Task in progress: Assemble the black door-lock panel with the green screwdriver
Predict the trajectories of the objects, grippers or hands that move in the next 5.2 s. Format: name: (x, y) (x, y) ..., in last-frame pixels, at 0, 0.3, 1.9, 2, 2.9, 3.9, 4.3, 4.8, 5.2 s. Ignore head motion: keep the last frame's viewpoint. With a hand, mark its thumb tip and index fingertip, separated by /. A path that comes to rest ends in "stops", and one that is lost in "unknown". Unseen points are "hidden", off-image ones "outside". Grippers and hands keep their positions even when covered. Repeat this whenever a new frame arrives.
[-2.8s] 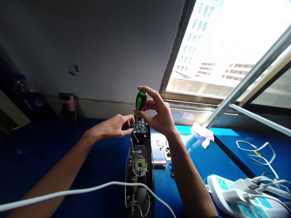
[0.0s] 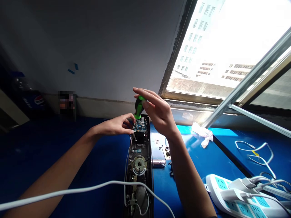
green and black screwdriver: (139, 107) (139, 107) (140, 108) (141, 107) (156, 114) (156, 145) (154, 156) stops
right hand: (142, 105)/(132, 92) (140, 105)/(133, 92) (136, 110)/(132, 94) (139, 109)/(135, 92) (151, 113)/(149, 101) (153, 149)/(150, 143) (149, 154)/(147, 149) (151, 150)/(152, 143) (157, 139)/(159, 137)

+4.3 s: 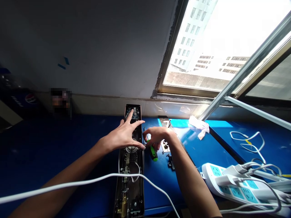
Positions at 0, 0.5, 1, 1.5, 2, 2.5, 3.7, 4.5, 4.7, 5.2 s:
thin white lock cable with connector: (119, 159) (119, 159) (119, 159) (119, 159) (119, 159) (119, 159) (119, 159) (121, 148) (121, 147) (117, 145)
left hand: (146, 151)/(144, 122) (147, 149)/(145, 122) (148, 149)/(144, 122) (146, 145)/(143, 118) (140, 133)/(139, 114) (129, 116)/(131, 114) (132, 123)/(134, 116) (127, 134)/(129, 120) (126, 131)/(128, 120) (125, 122)/(122, 116)
right hand: (147, 147)/(145, 143) (149, 144)/(150, 137) (155, 133)/(156, 131) (151, 134)/(153, 132) (150, 133)/(151, 132) (136, 122)/(137, 121) (134, 126)/(134, 124) (136, 121)/(135, 121) stops

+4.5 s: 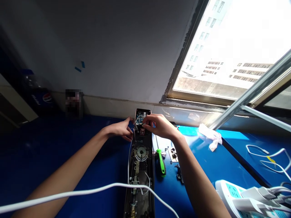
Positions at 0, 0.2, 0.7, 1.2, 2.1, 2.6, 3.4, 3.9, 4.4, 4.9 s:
thin white lock cable with connector: (130, 154) (130, 154) (129, 153) (132, 152) (135, 150) stops
left hand: (134, 139)/(137, 124) (134, 135)/(136, 124) (134, 126)/(131, 120) (138, 126)/(133, 119) (136, 123)/(133, 118) (142, 123)/(139, 119) (140, 127)/(139, 119) (141, 129)/(137, 125) unknown
right hand: (144, 126)/(143, 126) (145, 125)/(144, 126) (144, 125)/(142, 125) (140, 125)/(135, 123) (140, 121)/(138, 121) (142, 121)/(139, 122) (141, 122)/(138, 123) (142, 121)/(138, 122) (141, 122)/(138, 122) (140, 122)/(136, 123)

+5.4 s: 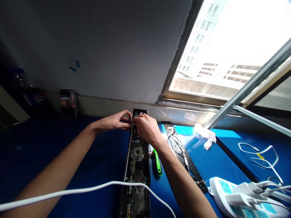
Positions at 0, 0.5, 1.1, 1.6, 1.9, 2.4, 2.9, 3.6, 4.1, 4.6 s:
thin white lock cable with connector: (130, 150) (129, 151) (129, 152) (129, 152) (129, 151) (129, 152) (129, 154) (129, 153) (129, 153) (128, 159)
left hand: (134, 127)/(132, 119) (133, 127)/(131, 120) (135, 129)/(131, 120) (133, 128)/(130, 119) (131, 126)/(131, 120) (132, 125)/(132, 119) (131, 126)/(133, 122) (133, 127)/(133, 122) (134, 127)/(131, 122) (136, 139)/(134, 133)
right hand: (136, 123)/(133, 125) (135, 123)/(132, 124) (136, 125)/(133, 125) (136, 125)/(132, 126) (139, 124)/(134, 125) (135, 124)/(132, 125) (133, 126)/(132, 127) (141, 125)/(134, 125) (138, 127)/(132, 128) (145, 164)/(144, 167)

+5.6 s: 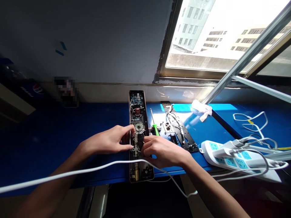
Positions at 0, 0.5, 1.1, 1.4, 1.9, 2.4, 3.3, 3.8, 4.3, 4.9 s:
left hand: (135, 148)/(132, 141) (134, 138)/(131, 131) (139, 109)/(133, 110) (139, 106)/(136, 107) (139, 109)/(138, 109) (139, 107)/(137, 107) (140, 99)/(141, 97) stops
right hand: (145, 158)/(151, 164) (145, 146)/(145, 150) (141, 103)/(149, 109) (144, 101)/(145, 105) (146, 106)/(146, 110) (149, 117)/(150, 116) (145, 109)/(150, 107) (141, 105)/(145, 105) (141, 107)/(143, 105) (144, 107)/(143, 106)

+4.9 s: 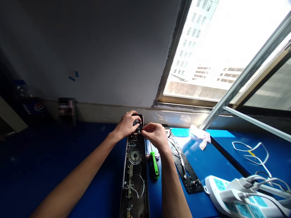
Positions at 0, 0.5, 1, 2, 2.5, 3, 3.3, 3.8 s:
left hand: (139, 124)/(141, 123) (139, 123)/(141, 121) (139, 123)/(141, 122) (140, 122)/(142, 120) (139, 131)/(142, 128) (138, 133)/(143, 132) (140, 138)/(143, 140) (142, 158)/(145, 162)
right hand: (144, 132)/(143, 132) (144, 132)/(142, 131) (143, 128)/(143, 128) (143, 128)/(142, 125) (143, 137)/(142, 128) (143, 140)/(143, 130) (144, 150)/(144, 132) (149, 190)/(150, 175)

